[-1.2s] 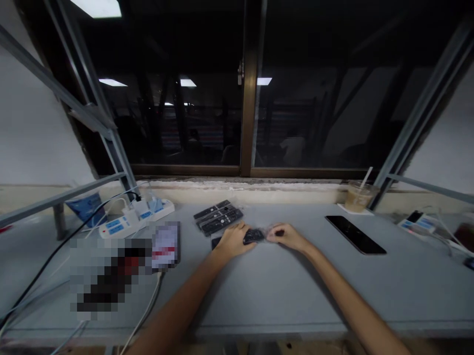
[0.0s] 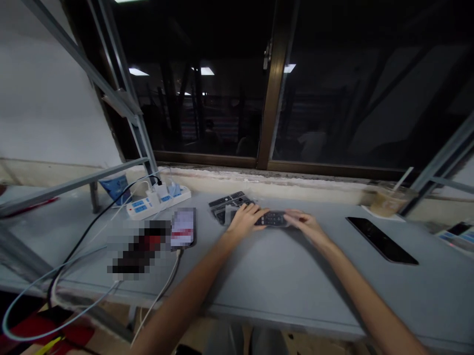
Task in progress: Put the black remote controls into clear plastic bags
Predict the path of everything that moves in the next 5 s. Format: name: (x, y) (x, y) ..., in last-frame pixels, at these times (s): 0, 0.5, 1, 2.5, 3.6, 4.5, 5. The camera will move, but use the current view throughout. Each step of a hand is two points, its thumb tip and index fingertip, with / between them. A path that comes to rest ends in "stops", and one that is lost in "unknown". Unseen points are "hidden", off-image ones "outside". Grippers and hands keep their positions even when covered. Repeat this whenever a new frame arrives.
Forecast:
black remote control: (261, 218) (296, 213) (280, 221) (270, 225) stops
black remote control: (232, 211) hidden hidden (240, 210) (240, 206) (260, 211) (259, 214)
clear plastic bag: (256, 218) (247, 212) (246, 200) (307, 208) (293, 213) hidden hidden
clear plastic bag: (233, 210) hidden hidden (243, 208) (243, 205) (264, 211) (264, 213)
left hand: (266, 226)/(269, 211) (256, 214)/(249, 208) (236, 196)/(237, 199) (247, 207)/(245, 207) (242, 212)/(237, 203) (260, 219)/(260, 207) (258, 220)/(261, 208)
right hand: (286, 217)/(282, 217) (321, 204)/(317, 210) (302, 213)/(297, 210) (318, 210)/(316, 208) (305, 222)/(301, 219) (296, 209)/(293, 206) (297, 213)/(289, 219)

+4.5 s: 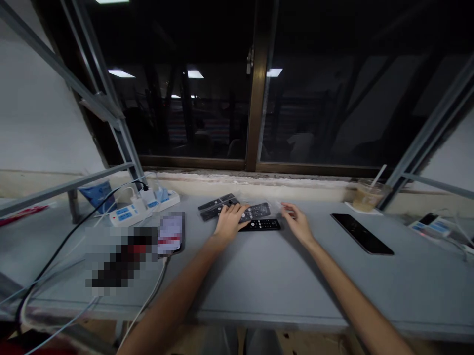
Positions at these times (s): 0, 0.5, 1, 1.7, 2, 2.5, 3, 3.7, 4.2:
black remote control: (247, 213) (247, 215) (253, 217) (254, 218) (254, 215) (255, 214) (265, 208) (283, 216) (260, 232)
clear plastic bag: (252, 212) (252, 214) (256, 216) (258, 217) (259, 214) (259, 214) (255, 210) (232, 185) (258, 202)
left hand: (248, 221)/(249, 209) (247, 221)/(249, 210) (253, 223)/(253, 209) (255, 225)/(255, 210) (254, 222)/(256, 206) (251, 222)/(256, 206) (243, 218)/(248, 202) (223, 200)/(225, 206) (246, 216)/(242, 218)
right hand: (283, 209)/(280, 206) (284, 213)/(277, 219) (279, 218)/(275, 220) (280, 220)/(277, 221) (279, 214)/(276, 220) (279, 215)/(277, 220) (294, 207)/(289, 208) (304, 205)/(302, 211) (278, 219)/(277, 223)

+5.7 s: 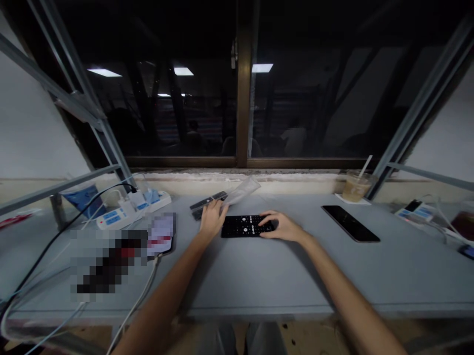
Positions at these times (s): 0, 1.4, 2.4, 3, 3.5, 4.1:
clear plastic bag: (238, 192) (256, 204) (286, 202) (279, 204) stops
left hand: (226, 206)/(225, 204) (236, 211)/(236, 211) (231, 209)/(232, 205) (212, 213)/(212, 206) (212, 214)/(211, 208) (215, 213)/(214, 209)
right hand: (262, 235)/(259, 227) (276, 203)/(295, 182) (302, 205)/(303, 199) (287, 216)/(284, 210) (290, 214)/(287, 208) (286, 214)/(283, 211)

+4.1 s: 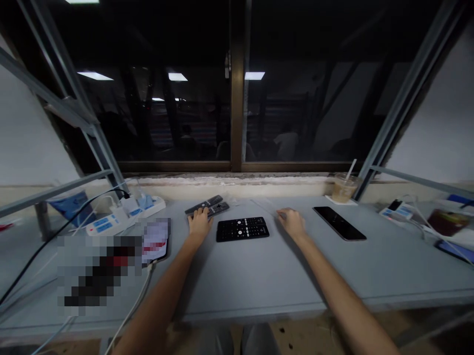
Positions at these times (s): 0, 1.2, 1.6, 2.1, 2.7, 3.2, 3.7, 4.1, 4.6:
black remote control: (210, 211) (209, 211) (209, 213) (227, 206) (236, 219) (234, 218) (238, 218) (232, 218) (229, 222)
clear plastic bag: (213, 210) (211, 210) (211, 211) (230, 204) (243, 215) (241, 216) (244, 215) (238, 216) (233, 220)
left hand: (211, 217)/(209, 213) (209, 216)/(206, 206) (210, 220)/(206, 210) (231, 214)/(227, 204) (238, 225)/(238, 213) (236, 223)/(237, 211) (240, 224)/(242, 210) (233, 225)/(234, 213) (234, 227)/(232, 220)
right hand: (280, 217)/(277, 213) (283, 215)/(278, 214) (287, 219)/(284, 215) (280, 209)/(279, 205) (275, 203)/(270, 206) (272, 206)/(268, 210) (273, 204)/(268, 209) (271, 209)/(266, 211) (265, 219)/(256, 218)

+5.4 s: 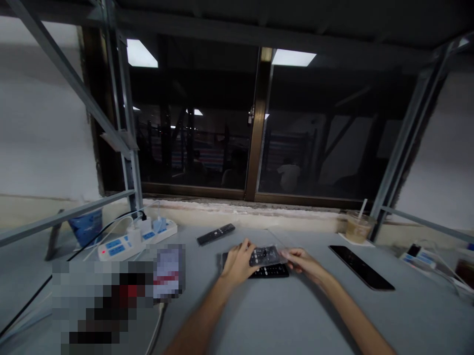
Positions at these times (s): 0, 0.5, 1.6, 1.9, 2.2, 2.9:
black remote control: (251, 258) (253, 258) (252, 253) (266, 241) (286, 239) (266, 275)
clear plastic bag: (255, 257) (257, 257) (256, 253) (251, 242) (241, 237) (254, 238)
left hand: (260, 266)/(257, 253) (263, 266)/(258, 253) (257, 261)/(262, 245) (243, 247)/(247, 234) (232, 234)/(232, 232) (247, 252)/(243, 247)
right hand: (282, 253)/(281, 262) (280, 253)/(284, 265) (279, 249)/(279, 261) (292, 237)/(288, 243) (308, 233)/(304, 237) (280, 253)/(286, 258)

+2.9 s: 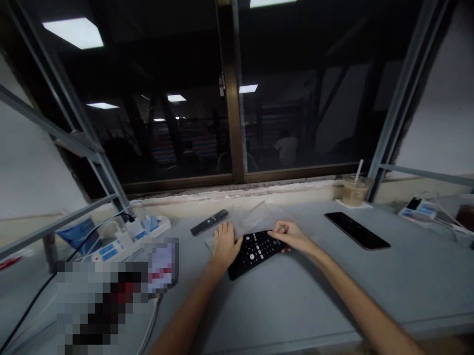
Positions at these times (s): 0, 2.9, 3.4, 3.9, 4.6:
black remote control: (256, 256) hidden (258, 266) stops
clear plastic bag: (244, 221) (226, 226) stops
left hand: (238, 236)/(234, 232) (222, 236)/(220, 240) (228, 239)/(223, 246) unknown

